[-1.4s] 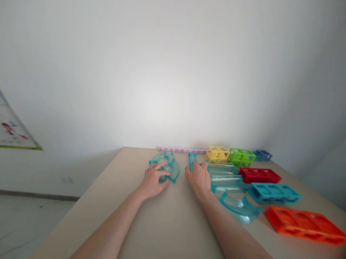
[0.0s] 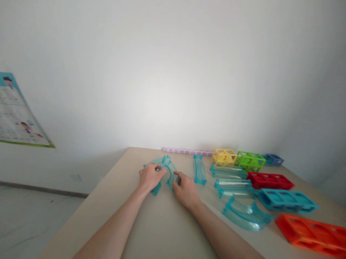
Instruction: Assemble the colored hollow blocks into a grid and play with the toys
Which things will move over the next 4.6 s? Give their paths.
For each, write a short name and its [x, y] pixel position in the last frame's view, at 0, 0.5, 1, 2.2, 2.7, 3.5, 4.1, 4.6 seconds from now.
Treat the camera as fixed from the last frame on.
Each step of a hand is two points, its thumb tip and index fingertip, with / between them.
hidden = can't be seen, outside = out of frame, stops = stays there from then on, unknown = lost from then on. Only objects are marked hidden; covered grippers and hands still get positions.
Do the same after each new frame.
translucent teal curved track piece: [173, 173] [175, 172] [178, 164] [169, 176] [173, 171] [169, 171] [167, 176] [173, 165]
translucent teal curved track piece: [156, 163] [155, 158] [157, 160] [159, 159] [161, 163] [164, 168] [161, 174] [162, 163]
left hand: [164, 168]/[162, 172] [150, 159]/[156, 163] [156, 163]/[157, 169] [161, 158]/[161, 160] [163, 162]/[162, 164] [164, 159]/[164, 152] [165, 160]/[163, 157] [167, 162]/[164, 151]
right hand: [177, 183]/[173, 173] [178, 181]/[175, 169] [179, 173]/[179, 163] [175, 179]/[170, 170] [175, 176]/[172, 167] [171, 177]/[171, 168] [168, 180]/[167, 171] [172, 178]/[170, 175]

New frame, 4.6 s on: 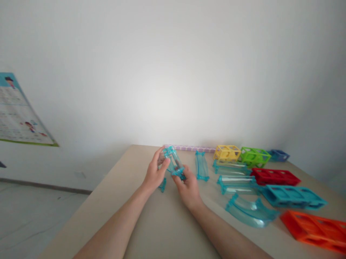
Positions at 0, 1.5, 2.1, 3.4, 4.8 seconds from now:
translucent teal curved track piece: [175, 162] [185, 163] stops
translucent teal curved track piece: [164, 160] [160, 161] [154, 164] [158, 165] [160, 162]
translucent teal curved track piece: [161, 184] [161, 184] [158, 187] [181, 161] [167, 183]
left hand: [169, 159]/[166, 148] [163, 166]/[163, 163] [151, 157]/[150, 161] [164, 158]/[165, 160] [159, 169]/[166, 156]
right hand: [174, 174]/[173, 172] [182, 173]/[181, 158] [167, 196]/[167, 193] [173, 174]/[178, 183] [171, 173]/[167, 185]

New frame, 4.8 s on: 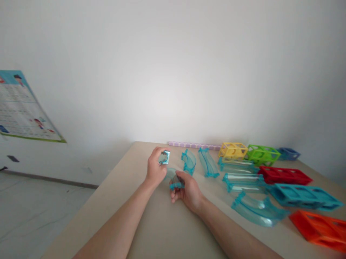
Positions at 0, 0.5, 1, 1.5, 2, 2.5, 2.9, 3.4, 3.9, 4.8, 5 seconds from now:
translucent teal curved track piece: [164, 158] [166, 159] [171, 163] [173, 167] [173, 178] [167, 177] [165, 170] [166, 178] stops
translucent teal curved track piece: [172, 179] [168, 180] [171, 179] [171, 181] [177, 182] [173, 177] [172, 170] [172, 177] stops
left hand: [163, 166]/[171, 152] [170, 165]/[171, 154] [171, 172]/[176, 158] [177, 176]/[182, 161] [182, 174]/[182, 161] [175, 158]/[173, 159] [168, 153]/[166, 160] [174, 158]/[168, 166] stops
right hand: [176, 169]/[172, 182] [170, 184]/[169, 180] [177, 175]/[181, 179] [178, 175]/[178, 179] [179, 172]/[182, 180] [182, 170]/[178, 186] [169, 184]/[176, 163] [163, 194]/[167, 172] stops

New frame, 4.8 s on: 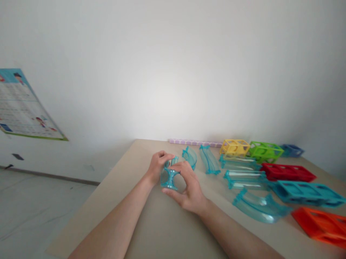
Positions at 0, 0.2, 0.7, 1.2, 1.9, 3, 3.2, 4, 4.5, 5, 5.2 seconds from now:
translucent teal curved track piece: [167, 175] [166, 175] [166, 173] [165, 173] [167, 175] [166, 171] [171, 165] [194, 186] [203, 189] [212, 185] [212, 184]
translucent teal curved track piece: [173, 174] [173, 174] [173, 174] [174, 174] [173, 174] [171, 171] [174, 165] [196, 184] [204, 188] [214, 183] [213, 183]
left hand: [174, 155]/[168, 163] [173, 155]/[168, 162] [173, 154]/[169, 162] [174, 155]/[168, 161] [175, 155]/[169, 161] [169, 153]/[170, 154] [165, 154]/[168, 152] [171, 172]/[177, 177] [170, 170]/[177, 171] stops
right hand: [164, 191]/[169, 172] [163, 191]/[168, 171] [165, 190]/[170, 170] [164, 191]/[169, 171] [164, 191]/[168, 168] [164, 192]/[161, 175] [173, 181]/[168, 173] [182, 192]/[177, 179] [180, 187]/[177, 180] [185, 183]/[185, 181] [186, 183]/[186, 181]

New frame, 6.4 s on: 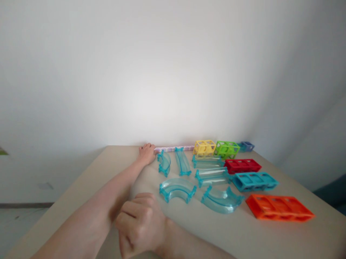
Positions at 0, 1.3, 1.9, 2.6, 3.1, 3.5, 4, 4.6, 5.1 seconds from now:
purple and white snake twist puzzle: [169, 149] [124, 134] [116, 147] [130, 114] [144, 122] [143, 123] [165, 162] [150, 202] [147, 211]
left hand: [157, 150]/[156, 150] [134, 165]/[142, 164] [129, 160]/[133, 158] [134, 166]/[139, 162] [132, 166]/[139, 166] [131, 164]/[139, 165] [124, 161]/[128, 174] [129, 167]/[133, 177] [134, 167]/[133, 179]
right hand: [119, 232]/[125, 231] [136, 187]/[138, 176] [135, 190]/[136, 169] [132, 188]/[134, 174] [131, 188]/[131, 184] [135, 184]/[138, 198] [142, 176]/[117, 196] [143, 179]/[130, 186] [140, 182]/[130, 184]

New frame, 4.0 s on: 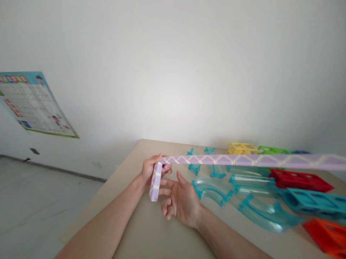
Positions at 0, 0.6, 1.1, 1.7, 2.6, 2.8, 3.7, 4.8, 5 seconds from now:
purple and white snake twist puzzle: [211, 160] [193, 194] [190, 202] [185, 202] [179, 199] [180, 199] [173, 204] [167, 204] [166, 205]
left hand: [164, 154]/[166, 166] [167, 160]/[169, 169] [170, 161]/[167, 171] [166, 165]/[166, 173] [169, 155]/[164, 165] [169, 155]/[165, 165] [161, 152]/[168, 156] [157, 147]/[168, 162] [153, 144]/[162, 159]
right hand: [176, 170]/[156, 183] [178, 173]/[168, 177] [176, 176]/[167, 175] [172, 176]/[158, 182] [176, 171]/[169, 183] [176, 172]/[168, 183] [161, 184]/[162, 186] [160, 191]/[158, 200] [160, 190]/[157, 204]

